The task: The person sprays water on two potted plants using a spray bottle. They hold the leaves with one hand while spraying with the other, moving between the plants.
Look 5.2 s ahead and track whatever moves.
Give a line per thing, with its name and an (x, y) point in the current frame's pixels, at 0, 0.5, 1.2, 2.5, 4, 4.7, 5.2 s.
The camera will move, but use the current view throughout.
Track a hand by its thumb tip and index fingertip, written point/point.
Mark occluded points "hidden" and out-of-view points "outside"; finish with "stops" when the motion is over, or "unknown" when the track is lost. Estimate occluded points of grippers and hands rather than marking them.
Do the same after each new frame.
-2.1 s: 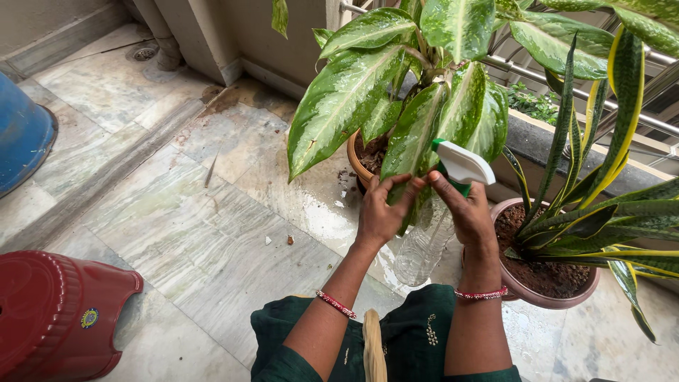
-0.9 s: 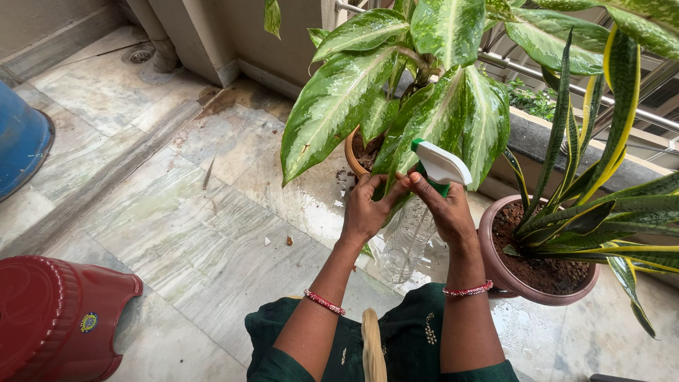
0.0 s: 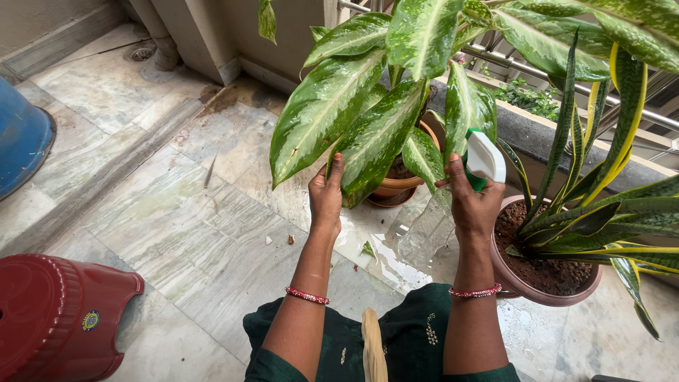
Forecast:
clear spray bottle with white and green trigger head: (448, 207) (451, 200) (450, 195) (444, 196) (452, 200) (419, 222) (397, 211)
left hand: (338, 158)/(347, 155) (333, 157)/(342, 156) (333, 156)/(343, 157) (336, 157)/(346, 157) (341, 158)/(351, 159) (362, 167)/(356, 166) (372, 166)/(367, 174)
right hand: (454, 159)/(458, 151) (465, 155)/(471, 146) (468, 154)/(478, 142) (447, 156)/(460, 146) (462, 155)/(463, 160) (450, 160)/(436, 167) (386, 173)/(392, 167)

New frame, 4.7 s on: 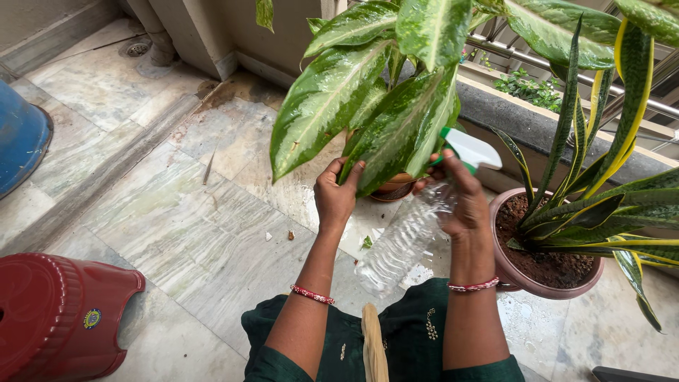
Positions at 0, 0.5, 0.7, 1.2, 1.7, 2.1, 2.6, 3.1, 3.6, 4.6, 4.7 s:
clear spray bottle with white and green trigger head: (419, 218) (397, 206) (413, 193) (445, 191) stops
left hand: (361, 162)/(356, 161) (372, 162)/(366, 170) (339, 150)/(338, 162) (334, 149)/(337, 160) (335, 151)/(337, 163) (339, 152)/(340, 162) (342, 154)/(341, 164) stops
right hand: (450, 155)/(436, 162) (385, 168)/(391, 162) (406, 162)/(422, 149) (448, 153)/(464, 141) (457, 155)/(459, 149) (459, 157)/(462, 150) (458, 158)/(468, 149) (458, 149)/(469, 138) (455, 151)/(474, 137) (456, 150)/(464, 145) (454, 150)/(462, 145)

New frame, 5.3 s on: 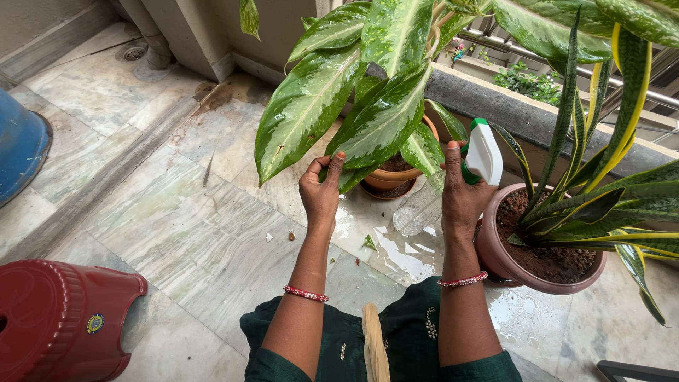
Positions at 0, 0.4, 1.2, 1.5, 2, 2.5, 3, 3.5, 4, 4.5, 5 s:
clear spray bottle with white and green trigger head: (445, 188) (445, 188) (442, 190) (443, 190) (441, 188) (444, 189) (449, 196) (449, 202) (450, 206) (452, 208) (453, 211)
right hand: (451, 149)/(462, 141) (453, 148)/(463, 140) (445, 149)/(459, 140) (447, 148)/(461, 139) (447, 147)/(458, 139) (451, 146)/(461, 139) (448, 146)/(451, 154) (448, 148)/(454, 157) (444, 153)/(450, 167) (441, 156)/(460, 168) (445, 158)/(458, 169)

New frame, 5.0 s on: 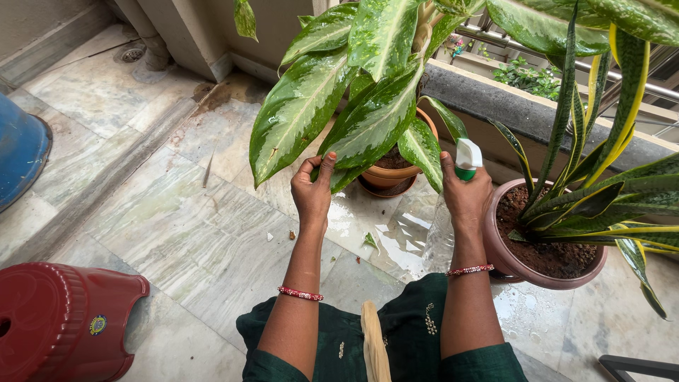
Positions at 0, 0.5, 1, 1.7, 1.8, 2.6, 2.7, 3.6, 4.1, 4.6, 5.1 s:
clear spray bottle with white and green trigger head: (451, 208) (449, 218) (432, 228) (421, 224) (416, 225) (416, 226) (423, 225) (410, 216) (413, 221) (430, 210) (414, 220)
left hand: (332, 154)/(332, 161) (340, 158)/(340, 162) (345, 163)/(352, 165) (348, 195)/(344, 193) (340, 194)/(336, 192) (335, 188)/(330, 183) (331, 187)/(327, 181) (333, 178)/(335, 173) (335, 177)/(336, 175) (337, 178)/(337, 179) (341, 180)/(340, 184)
right hand: (442, 155)/(455, 166) (444, 169)/(453, 174) (418, 182)/(425, 173) (400, 190)/(406, 174) (389, 195)/(395, 183) (405, 177)/(418, 175) (422, 185)/(434, 176) (395, 171)/(408, 162) (398, 178)/(408, 170) (451, 164)/(449, 159) (400, 175)/(411, 170)

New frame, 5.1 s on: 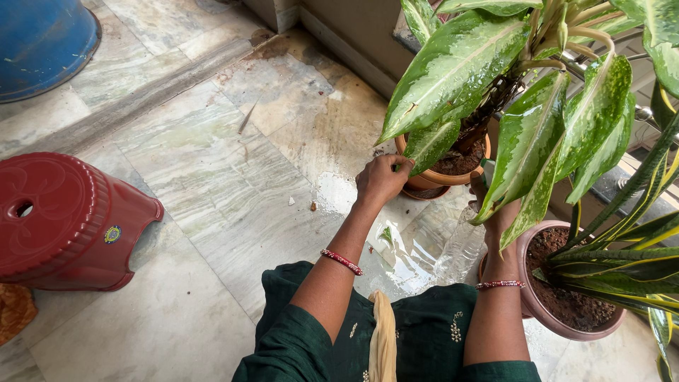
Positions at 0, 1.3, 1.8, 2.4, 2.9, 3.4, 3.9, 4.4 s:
right hand: (474, 177)/(482, 176) (480, 178)/(489, 176) (478, 176)/(491, 174) (476, 179)/(492, 171) (441, 194)/(450, 198) (470, 183)/(477, 181) (479, 176)/(483, 174) (465, 185)/(473, 179)

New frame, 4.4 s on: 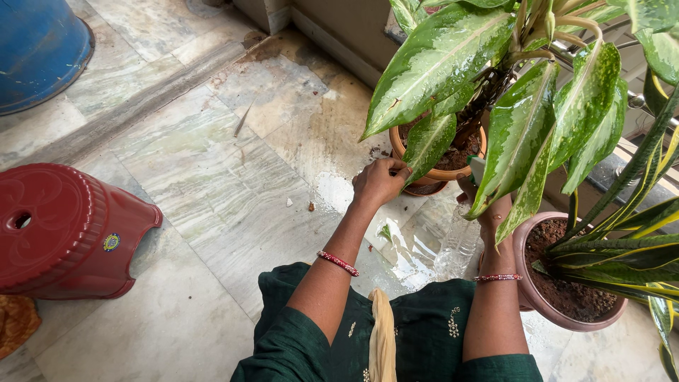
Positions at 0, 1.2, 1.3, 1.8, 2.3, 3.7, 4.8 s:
left hand: (410, 171)/(402, 171) (411, 172)/(399, 163) (410, 172)/(398, 163) (411, 172)/(398, 164) (411, 173)/(396, 166) (408, 172)/(397, 165) (402, 165)/(403, 156)
right hand: (459, 181)/(467, 175) (457, 180)/(465, 179) (458, 178)/(466, 178) (480, 173)/(487, 176) (480, 176)/(489, 180) (448, 180)/(456, 177) (441, 180)/(447, 180)

